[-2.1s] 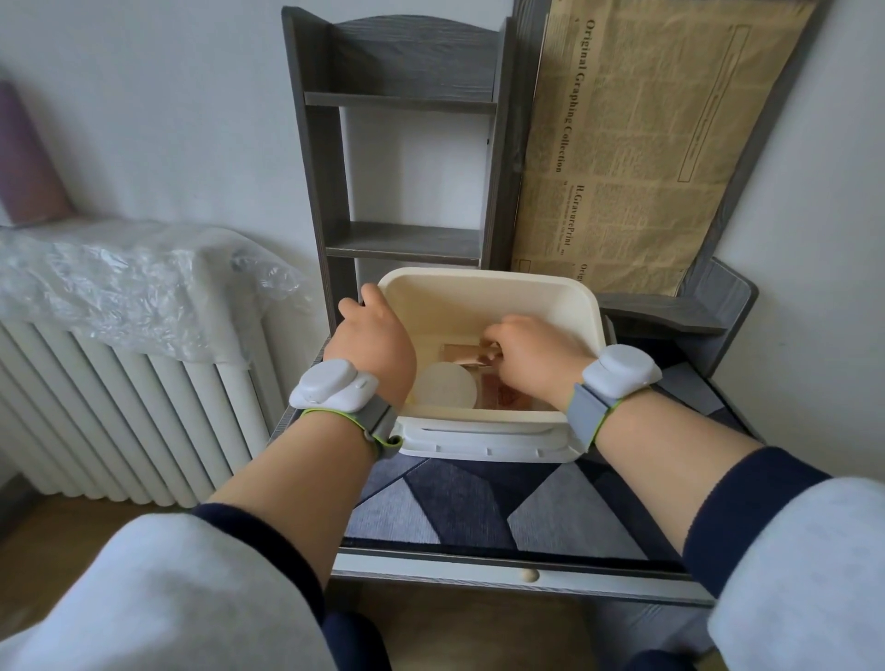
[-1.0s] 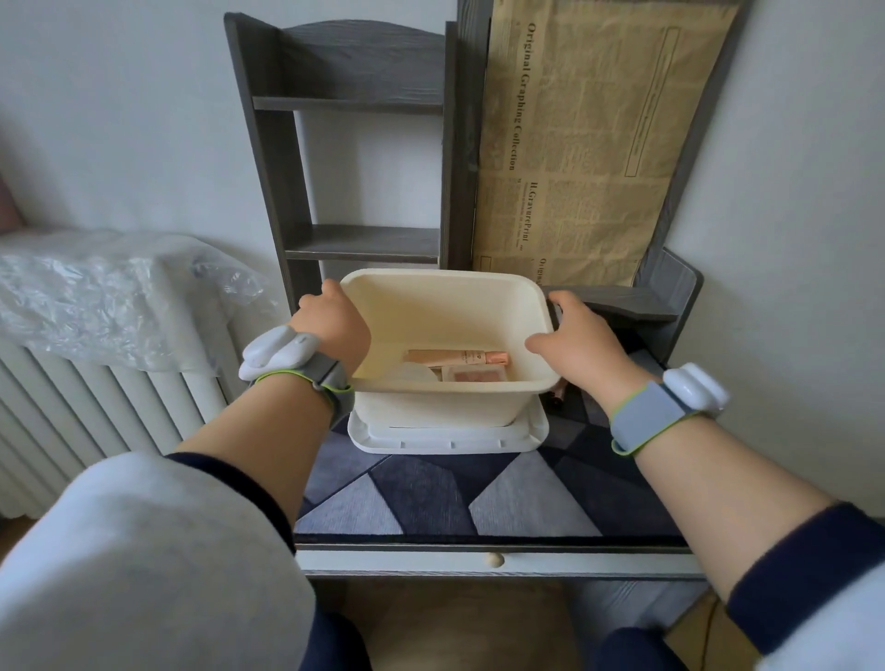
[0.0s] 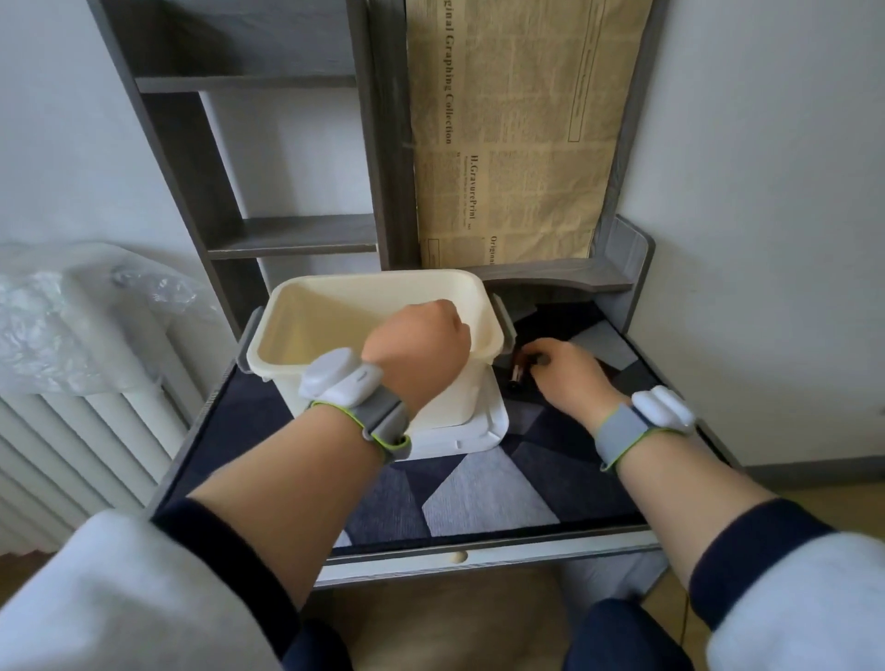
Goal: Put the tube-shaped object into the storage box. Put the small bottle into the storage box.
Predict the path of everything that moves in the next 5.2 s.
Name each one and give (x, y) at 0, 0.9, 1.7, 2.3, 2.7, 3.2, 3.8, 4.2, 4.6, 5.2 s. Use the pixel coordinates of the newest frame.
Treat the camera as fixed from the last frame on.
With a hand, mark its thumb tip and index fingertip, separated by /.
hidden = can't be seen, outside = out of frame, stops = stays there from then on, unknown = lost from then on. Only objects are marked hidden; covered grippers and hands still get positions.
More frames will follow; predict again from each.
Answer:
cream plastic storage box: (373, 354) (373, 354) (381, 352) (385, 343) (385, 345) (387, 346) (391, 344) (392, 341) (387, 346) (390, 352)
small reddish-brown cosmetic bottle: (520, 368) (539, 302) (434, 290) (416, 287) (316, 334) (309, 380) (309, 389) (309, 381) hidden hidden
left hand: (455, 315)/(449, 324) (445, 315)/(446, 331) (270, 316)/(251, 296) (262, 307)/(252, 290) (264, 315)/(251, 298) (265, 320)/(256, 300) (270, 320)/(262, 301) (266, 320)/(267, 293) (271, 318)/(256, 300) (275, 332)/(286, 312)
right hand: (539, 363)/(519, 349) (530, 307)/(545, 306) (434, 274)/(437, 267) (417, 271)/(417, 267) (321, 324)/(310, 298) (316, 352)/(315, 353) (323, 354)/(325, 356) (378, 280)/(362, 272) (478, 298)/(479, 268) (518, 277)/(508, 289)

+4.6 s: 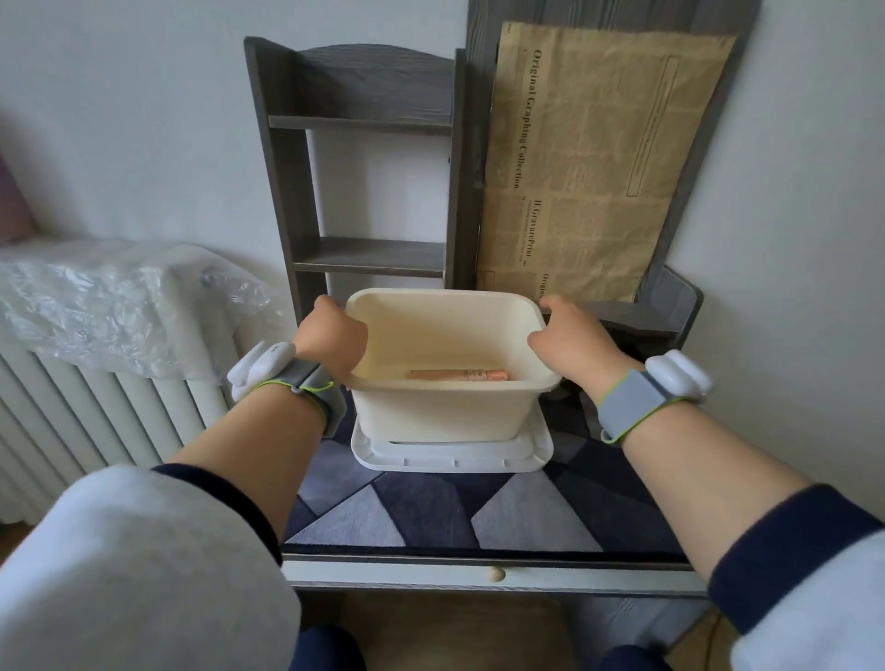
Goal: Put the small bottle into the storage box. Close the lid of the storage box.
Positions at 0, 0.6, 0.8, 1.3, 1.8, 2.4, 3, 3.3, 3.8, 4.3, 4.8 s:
cream plastic storage box: (449, 367) (448, 372) (447, 372) (448, 374) (440, 363) (456, 364) (456, 390) stops
white plastic box lid: (451, 436) (451, 436) (451, 436) (456, 439) (517, 422) (599, 357) (519, 285) (485, 317) (468, 342) (467, 346) (462, 346)
left hand: (350, 329)/(336, 312) (352, 342)/(359, 325) (351, 341)/(358, 330) (353, 346)/(360, 333) (350, 341)/(352, 332) (362, 337)/(360, 329) (369, 351)/(372, 345) (352, 333)/(374, 341) (341, 337)/(357, 357) (357, 321)/(368, 353) (382, 332)/(368, 336)
right hand: (537, 332)/(538, 304) (577, 316)/(564, 326) (556, 389)/(564, 393) (560, 436)/(562, 444) (590, 402)/(598, 405) (651, 294)/(656, 311) (509, 269)/(492, 250) (448, 335)/(430, 329) (361, 390)/(391, 374) (440, 316)/(442, 329) (553, 338)/(559, 352)

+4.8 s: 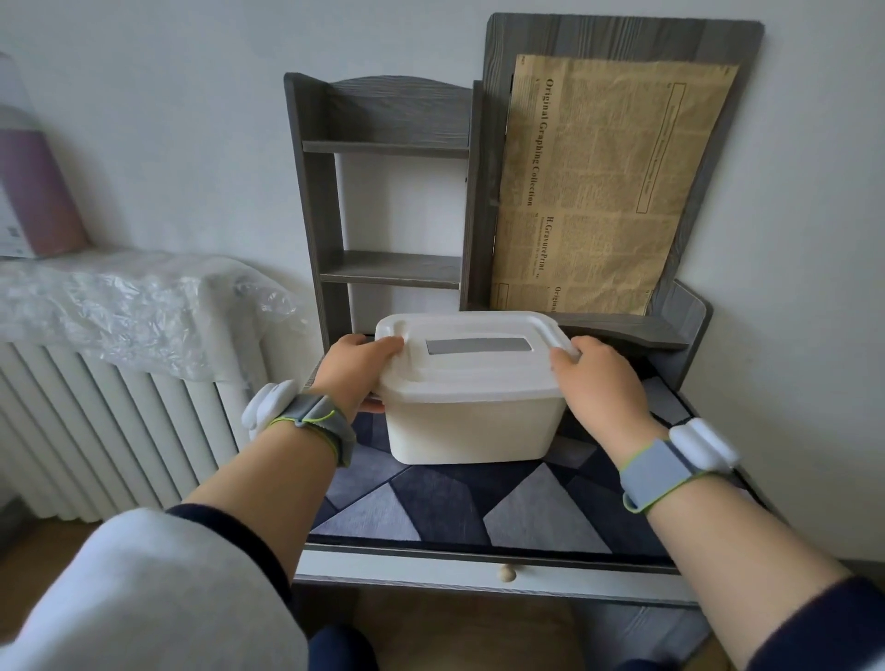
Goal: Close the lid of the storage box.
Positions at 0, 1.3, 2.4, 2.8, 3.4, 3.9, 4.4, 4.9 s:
cream plastic storage box: (473, 398) (474, 396) (472, 395) (473, 395) (409, 374) (384, 376) stops
white plastic box lid: (476, 354) (475, 356) (472, 356) (473, 354) (410, 336) (386, 340) stops
left hand: (401, 339)/(387, 342) (383, 325)/(365, 318) (386, 328)/(370, 332) (380, 341)/(371, 332) (320, 312)/(311, 316) (294, 330)/(290, 330) stops
right hand: (563, 346)/(569, 361) (554, 350)/(578, 345) (571, 351)/(573, 331) (567, 352)/(574, 342) (494, 329)/(501, 335) (463, 328)/(472, 333) (463, 328)/(477, 325) (462, 330)/(478, 327)

